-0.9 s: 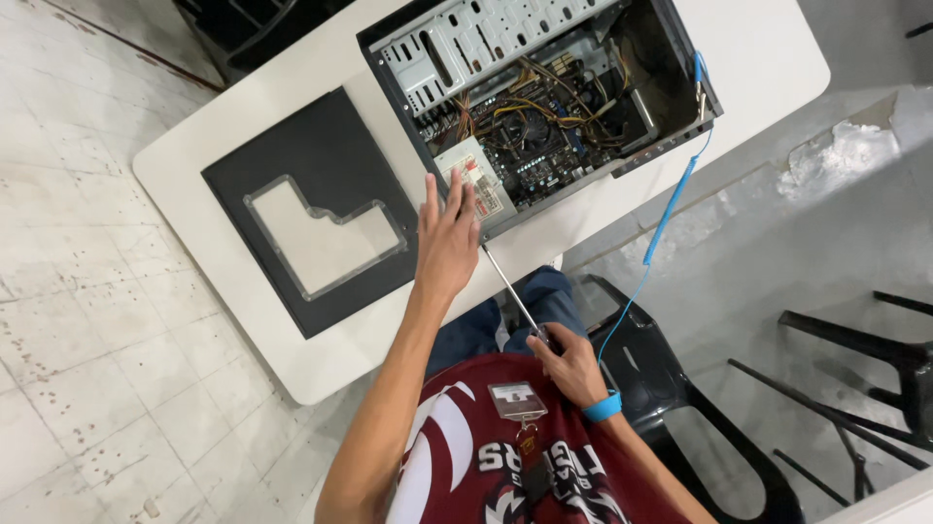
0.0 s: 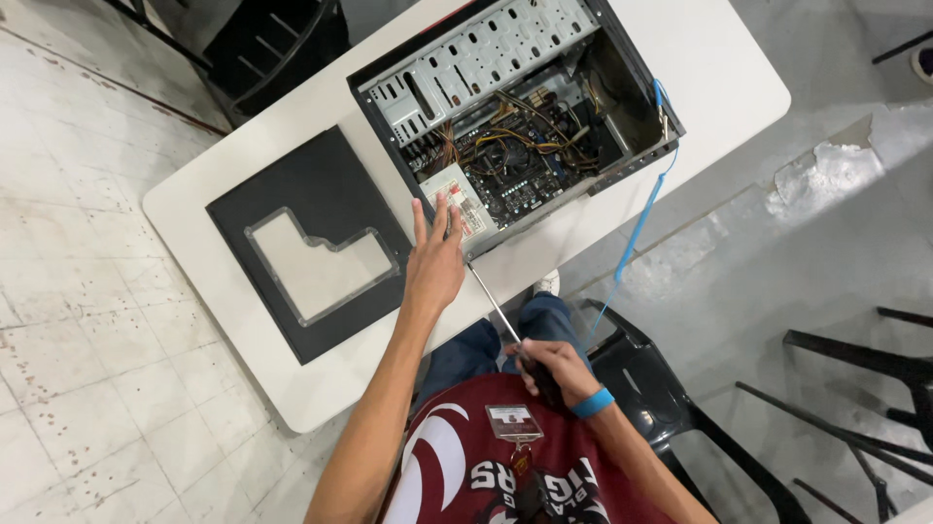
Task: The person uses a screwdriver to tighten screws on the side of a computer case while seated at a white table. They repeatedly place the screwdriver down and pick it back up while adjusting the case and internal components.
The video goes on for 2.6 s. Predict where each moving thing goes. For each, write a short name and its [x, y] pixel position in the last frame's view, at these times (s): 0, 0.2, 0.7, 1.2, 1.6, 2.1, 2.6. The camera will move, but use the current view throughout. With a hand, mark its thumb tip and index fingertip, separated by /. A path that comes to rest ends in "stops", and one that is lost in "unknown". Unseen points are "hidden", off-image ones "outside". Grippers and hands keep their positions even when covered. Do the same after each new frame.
long screwdriver with black handle: [513, 333] [514, 337] [509, 335] [509, 333] [509, 333] [517, 334] [435, 269]
left hand: [455, 249]/[456, 213] [457, 252]/[457, 215] [453, 253]/[453, 213] [487, 289]/[493, 287] [492, 286]/[492, 292] [510, 317]/[517, 325] [435, 264]/[435, 274]
right hand: [521, 343]/[509, 351] [518, 339]/[511, 346] [502, 325]/[506, 352] [503, 324]/[499, 361] [521, 370]/[521, 395] [535, 363]/[535, 385] [563, 323]/[564, 325]

